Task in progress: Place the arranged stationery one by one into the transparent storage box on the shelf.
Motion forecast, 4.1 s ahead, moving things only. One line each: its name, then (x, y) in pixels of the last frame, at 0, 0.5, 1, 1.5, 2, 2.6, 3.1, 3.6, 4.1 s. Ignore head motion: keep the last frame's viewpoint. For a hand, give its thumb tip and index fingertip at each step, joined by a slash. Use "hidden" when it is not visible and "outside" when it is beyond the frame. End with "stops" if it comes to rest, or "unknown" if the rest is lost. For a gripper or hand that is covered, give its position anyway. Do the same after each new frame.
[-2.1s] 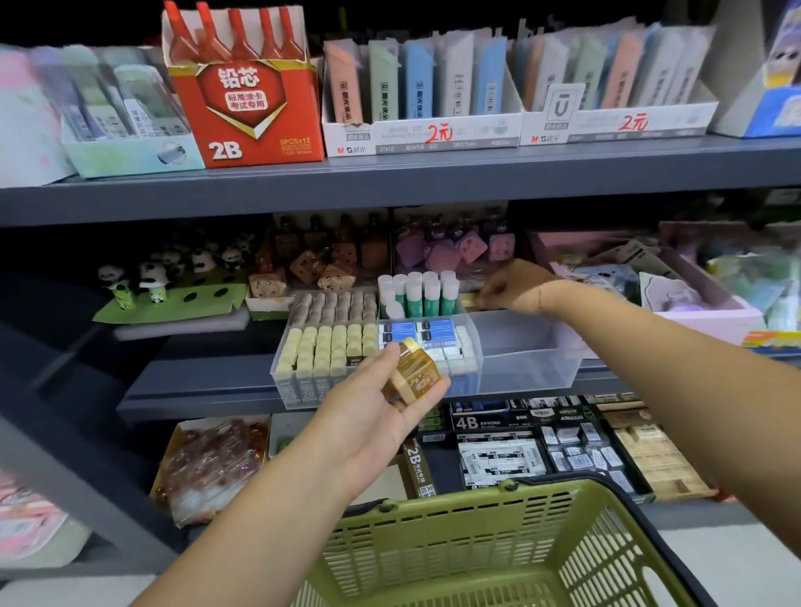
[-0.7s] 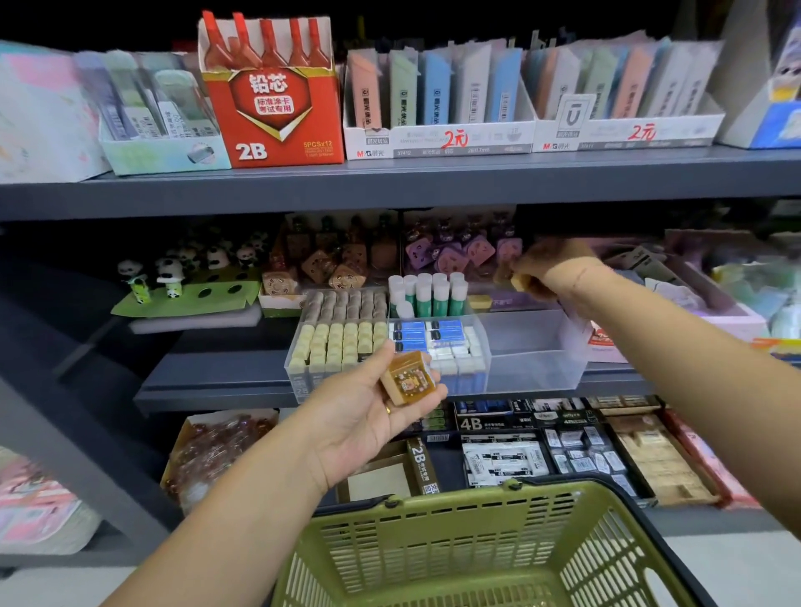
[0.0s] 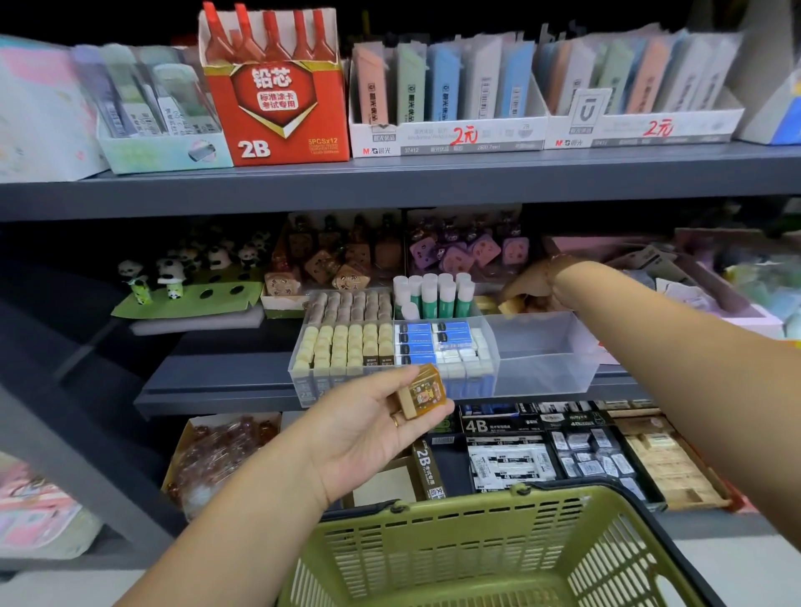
yellow-capped pencil sharpener: (422, 393) (421, 393) (422, 378) (443, 368) (503, 297) hidden hidden hidden hidden
left hand: (423, 376)/(436, 378) (422, 377)/(435, 377) (427, 372)/(437, 372) (419, 347)/(447, 358) (420, 390)/(398, 329) (416, 397)/(394, 336) (327, 589)/(290, 525) stops
right hand: (500, 306)/(506, 306) (489, 320)/(489, 315) (482, 279)/(497, 281) (422, 388)/(424, 352) (503, 305)/(504, 291) (497, 300)/(509, 310) outside outside unknown

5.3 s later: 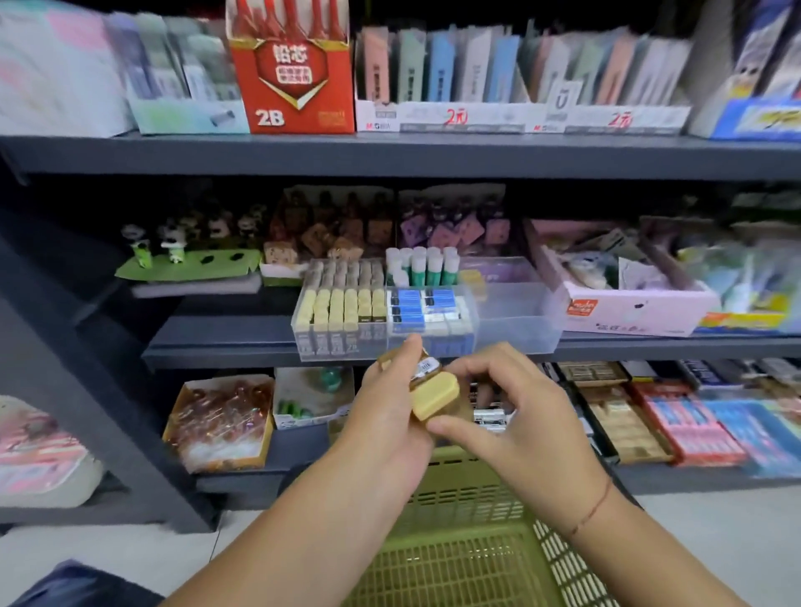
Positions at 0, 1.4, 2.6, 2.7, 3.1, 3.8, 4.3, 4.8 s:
yellow-capped pencil sharpener: (438, 398) (471, 276) stops
yellow-capped pencil sharpener: hidden (396, 357) (501, 273) (497, 276) stops
yellow-capped pencil sharpener: hidden (393, 340) (403, 361) (401, 362) (403, 358) (405, 355) (485, 253) (537, 251)
yellow-capped pencil sharpener: (418, 368) (405, 318) (418, 333) (416, 333) (418, 331) (422, 316) (405, 347) (407, 350)
left hand: (425, 334)/(436, 350) (397, 300)/(427, 321) (415, 306)/(441, 327) (414, 306)/(442, 327) (417, 307)/(439, 324) (418, 295)/(445, 310) (408, 298)/(437, 323) (423, 327)/(439, 328)
right hand: (427, 428)/(438, 379) (493, 261)/(489, 266) (496, 274)/(506, 272) (494, 274)/(509, 276) (501, 269)/(513, 276) (421, 336)/(403, 311) (496, 248)/(480, 241) (537, 241)/(530, 248)

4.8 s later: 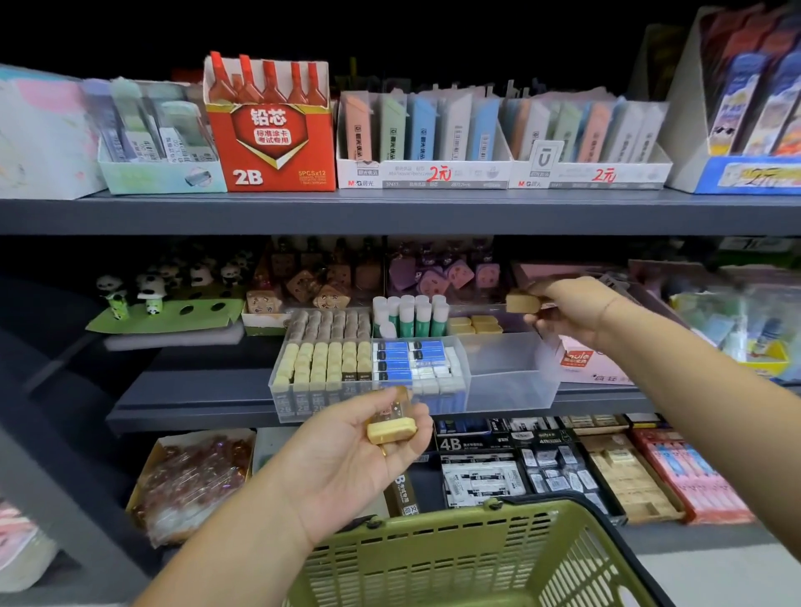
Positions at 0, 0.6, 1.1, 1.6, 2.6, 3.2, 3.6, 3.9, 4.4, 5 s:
yellow-capped pencil sharpener: (527, 302) (496, 322) hidden hidden hidden hidden hidden hidden hidden hidden
yellow-capped pencil sharpener: (390, 419) (386, 420) (394, 416) (408, 409) (516, 318) (516, 322) hidden hidden hidden hidden
left hand: (407, 396)/(426, 392) (402, 399)/(421, 395) (406, 395)/(424, 398) (407, 406)/(420, 402) (382, 426)/(364, 349) (382, 428)/(362, 351) (360, 559)/(341, 486) (299, 601)/(266, 538) (293, 594)/(265, 535) (297, 589)/(265, 536)
right hand: (527, 291)/(520, 298) (485, 318)/(500, 321) (501, 324)/(507, 328) (447, 332)/(443, 321) (508, 313)/(508, 303) (508, 314)/(522, 321) (429, 585)/(429, 578) outside outside outside

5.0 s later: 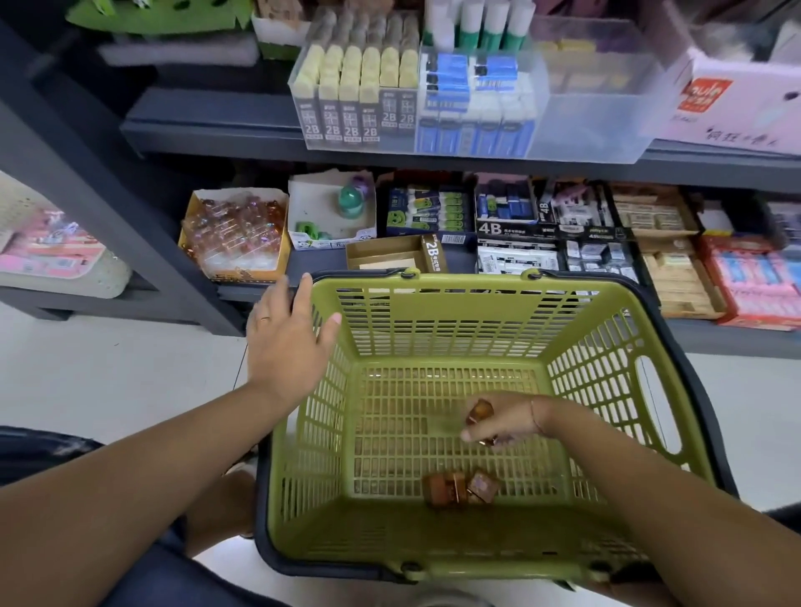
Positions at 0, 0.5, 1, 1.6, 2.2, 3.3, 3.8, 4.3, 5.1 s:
orange-capped amber pencil sharpener: (482, 418) (487, 223) (529, 150) (561, 74) (562, 85) stops
orange-capped amber pencil sharpener: hidden hidden hidden (455, 142) (425, 144) (465, 141) (626, 17) (566, 97) (559, 103)
brown-capped amber pencil sharpener: hidden hidden hidden (413, 131) (385, 128) (426, 130) (424, 131) (425, 141) (483, 122)
left hand: (334, 311)/(302, 270) (504, 179)/(520, 197) (535, 101)/(549, 146) (466, 61)/(468, 107) (430, 62)/(434, 107) (459, 116)/(475, 107) (434, 102)/(457, 111) (438, 110)/(459, 116) (478, 103)/(501, 123)
right hand: (461, 444)/(463, 429) (439, 272)/(423, 139) (470, 165)/(466, 52) (523, 95)/(587, 46) (573, 102)/(577, 89) (431, 173)/(463, 78) (619, 27)/outside (567, 81)/(559, 104) (466, 134)/(504, 64)

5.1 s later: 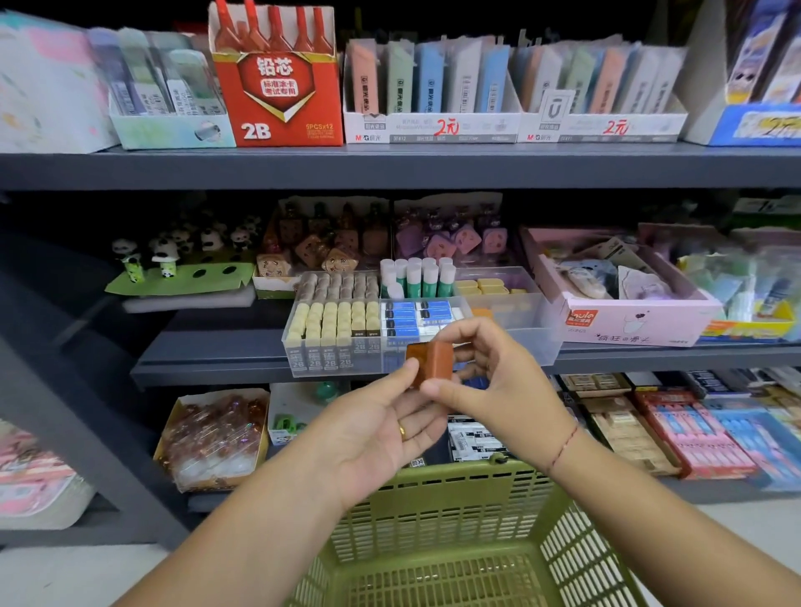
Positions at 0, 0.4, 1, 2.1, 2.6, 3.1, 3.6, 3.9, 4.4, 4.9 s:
brown-capped amber pencil sharpener: (431, 363) (514, 293) (491, 339) (488, 346) stops
brown amber pencil sharpener: hidden hidden hidden outside outside (455, 476) (528, 294) (518, 305) (508, 318) (507, 319)
orange-capped amber pencil sharpener: hidden hidden hidden hidden outside (399, 468) (393, 347) (389, 358) stops
left hand: (424, 363)/(443, 368) (391, 339)/(389, 317) (393, 375)/(372, 312) (311, 530)/(281, 480) (322, 541)/(296, 486) (411, 445)/(421, 454) (409, 331)/(397, 345) (409, 350)/(400, 344) stops
right hand: (418, 389)/(437, 341) (510, 306)/(505, 280) (490, 327)/(495, 343) outside outside (454, 515)/(447, 463) (522, 295)/(528, 280) (518, 310)/(519, 307) (523, 299)/(519, 300) (517, 302)/(515, 301)

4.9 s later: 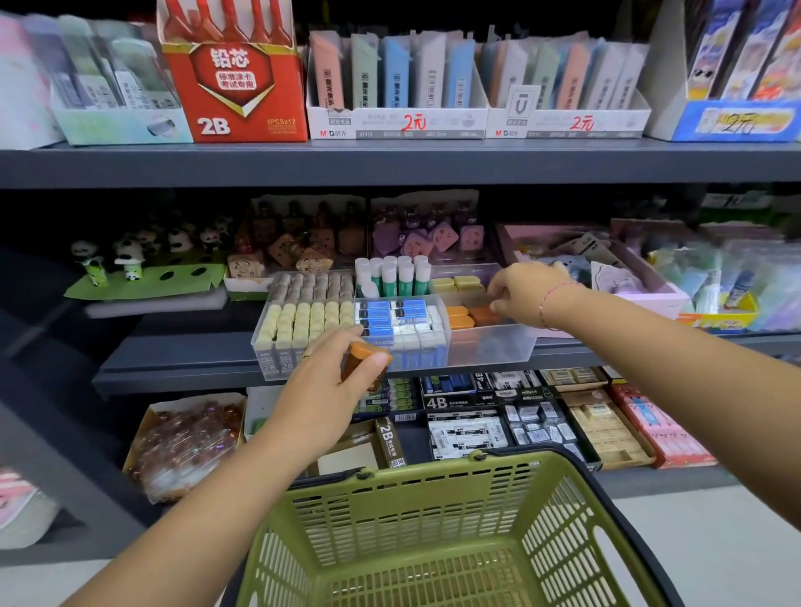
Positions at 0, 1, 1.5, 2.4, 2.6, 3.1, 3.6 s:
orange-capped amber pencil sharpener: (364, 360) (498, 279) (494, 333) (495, 342) stops
brown-capped amber pencil sharpener: hidden hidden hidden outside outside (383, 519) (509, 296)
left hand: (384, 351)/(377, 343) (378, 336)/(376, 305) (384, 375)/(366, 314) (284, 542)/(256, 486) (283, 541)/(256, 485) (342, 433)/(315, 380) (375, 354)/(353, 298)
right hand: (492, 299)/(491, 298) (482, 290)/(496, 273) (482, 315)/(489, 325) outside outside (387, 545)/(368, 521) (512, 303)/(499, 283)

